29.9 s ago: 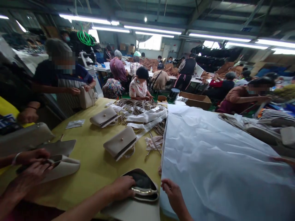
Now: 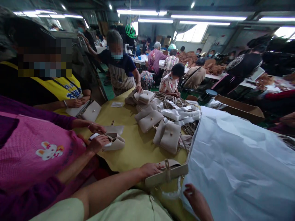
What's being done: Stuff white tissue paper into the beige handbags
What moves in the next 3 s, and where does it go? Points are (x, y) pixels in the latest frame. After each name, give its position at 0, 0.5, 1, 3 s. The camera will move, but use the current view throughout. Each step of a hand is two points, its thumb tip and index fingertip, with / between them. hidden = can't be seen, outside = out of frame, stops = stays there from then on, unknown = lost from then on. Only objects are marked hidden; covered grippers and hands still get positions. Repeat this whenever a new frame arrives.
beige handbag with white-wrapped handle: (167, 178) (159, 184) (159, 179) hidden
left hand: (163, 178)/(166, 176) (156, 181)/(159, 179) (159, 169)/(161, 169) unknown

